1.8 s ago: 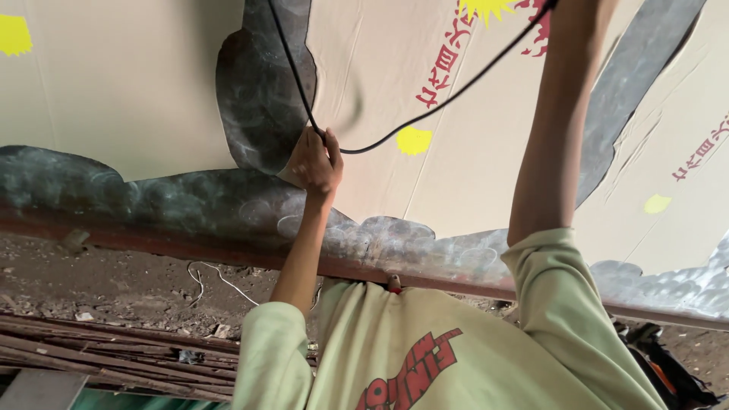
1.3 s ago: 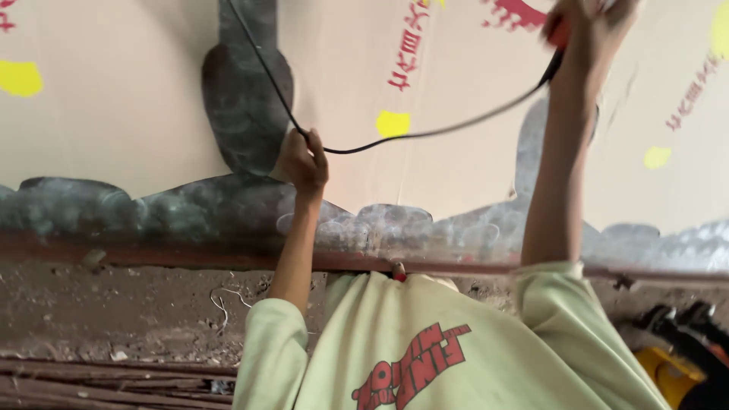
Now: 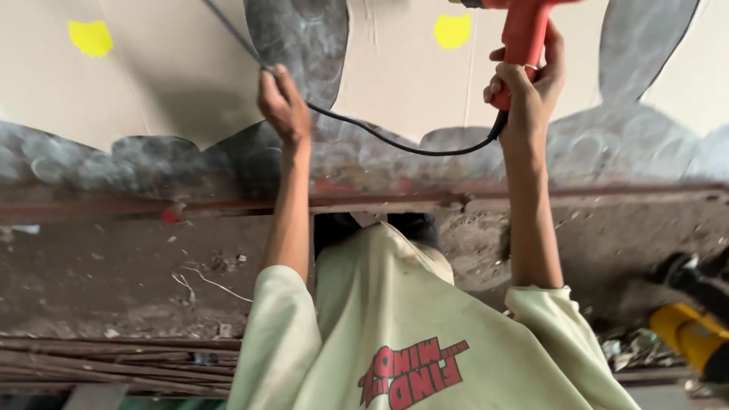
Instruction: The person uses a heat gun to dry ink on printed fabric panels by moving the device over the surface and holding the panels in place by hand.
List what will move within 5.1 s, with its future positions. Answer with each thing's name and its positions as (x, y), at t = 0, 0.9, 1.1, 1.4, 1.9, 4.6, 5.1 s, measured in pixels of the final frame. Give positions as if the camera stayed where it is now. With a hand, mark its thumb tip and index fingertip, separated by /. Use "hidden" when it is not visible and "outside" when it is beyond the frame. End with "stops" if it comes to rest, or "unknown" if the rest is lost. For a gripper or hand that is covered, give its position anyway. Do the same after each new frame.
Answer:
orange heat gun with black cord: (525, 23) outside outside outside outside hidden outside
left hand: (278, 66)/(283, 81) (319, 80)/(292, 53) (316, 79)/(290, 51) (316, 79)/(289, 54) (317, 80)/(291, 55) (330, 79)/(303, 49) (306, 68)/(283, 39)
right hand: (504, 67)/(532, 16) outside (472, 52)/outside outside outside unknown

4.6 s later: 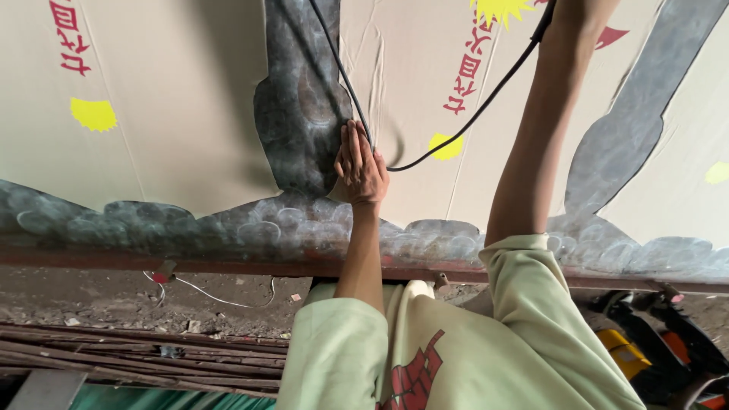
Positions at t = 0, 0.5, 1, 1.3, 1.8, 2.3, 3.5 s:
orange heat gun with black cord: hidden (518, 102) (582, 221) (588, 224) (556, 165) (523, 117) (536, 113)
left hand: (375, 150)/(357, 125) (357, 142)/(344, 118) (354, 160)/(354, 159) (352, 153)/(352, 152) (327, 152)/(332, 147) (350, 158)/(353, 156) (361, 162)/(355, 166)

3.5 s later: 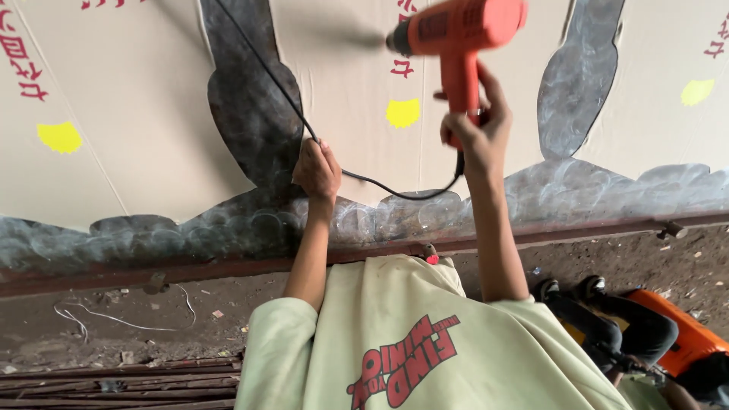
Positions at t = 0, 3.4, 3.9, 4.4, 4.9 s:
orange heat gun with black cord: (459, 40) hidden (466, 89) (623, 191) (623, 167)
left hand: (323, 142)/(321, 148) (339, 134)/(332, 137) (312, 136)/(311, 136) (325, 167)/(332, 171) (341, 161)/(348, 166)

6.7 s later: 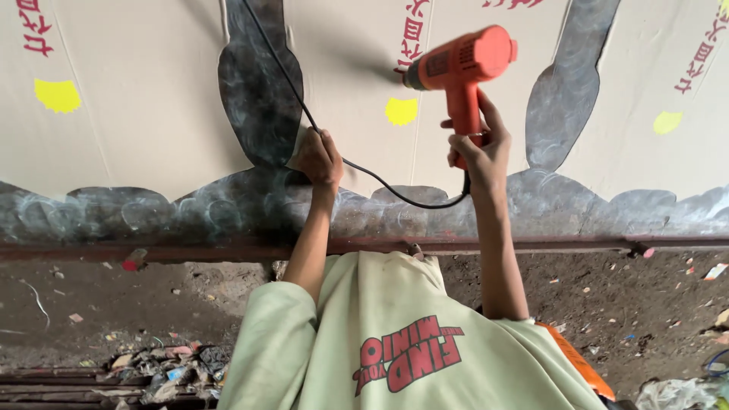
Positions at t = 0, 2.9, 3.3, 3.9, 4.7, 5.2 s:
orange heat gun with black cord: (459, 71) hidden hidden outside (568, 67) (501, 23)
left hand: (323, 130)/(323, 139) (333, 132)/(333, 138) (334, 133)/(331, 135) (333, 133)/(335, 143) (334, 114)/(338, 126) (321, 81)/(316, 65)

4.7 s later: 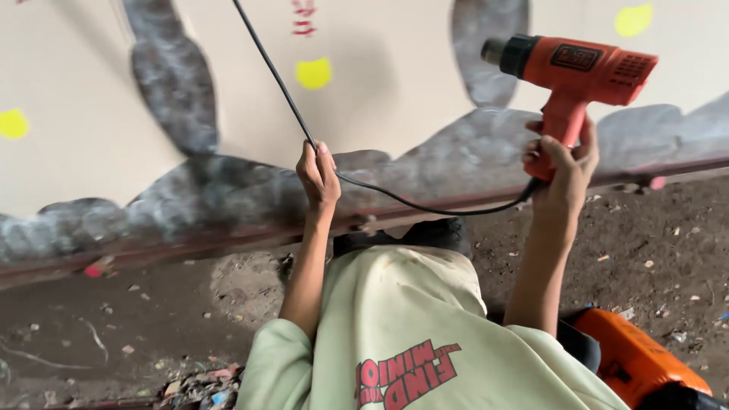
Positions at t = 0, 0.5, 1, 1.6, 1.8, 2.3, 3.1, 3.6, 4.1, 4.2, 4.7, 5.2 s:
orange heat gun with black cord: (572, 77) (494, 37) (460, 38) (467, 38) (450, 45) outside outside outside outside outside outside outside
left hand: (320, 143)/(326, 154) (302, 110)/(296, 91) (319, 116)/(303, 95) (319, 124)/(301, 102) (319, 128)/(303, 105) (324, 127)/(310, 106) (325, 126)/(305, 101) (319, 129)/(300, 102) (334, 126)/(315, 106) (335, 126)/(320, 107) (338, 123)/(329, 110) (342, 121)/(334, 113)
right hand: (543, 140)/(568, 103) (477, 70)/(503, 24) (457, 5)/(453, 24) (469, 108)/(488, 48) (459, 116)/(473, 57) outside outside (534, 18)/outside outside outside outside outside

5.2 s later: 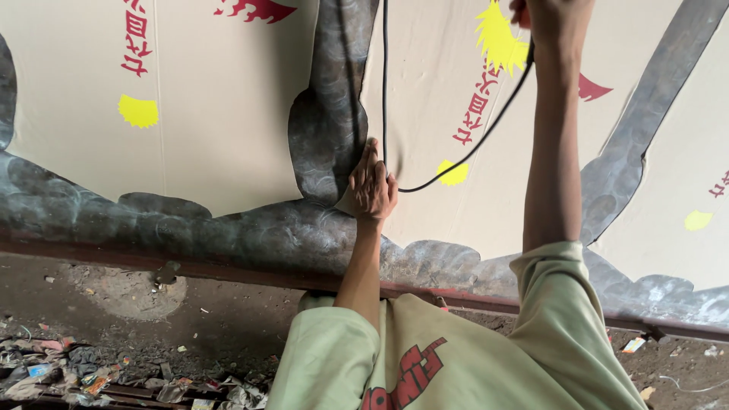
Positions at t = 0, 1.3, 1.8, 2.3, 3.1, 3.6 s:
orange heat gun with black cord: (523, 14) (512, 227) (547, 226) (543, 98) (517, 50) (560, 55)
left hand: (386, 171)/(382, 163) (385, 180)/(386, 180) (372, 156)/(370, 159) (350, 145)/(350, 145) (364, 151)/(368, 155) (347, 167)/(345, 172)
right hand: outside (502, 258)/(518, 239) (523, 254)/(542, 246) (517, 133)/(544, 111) (509, 66)/(528, 35) (530, 108)/(567, 73)

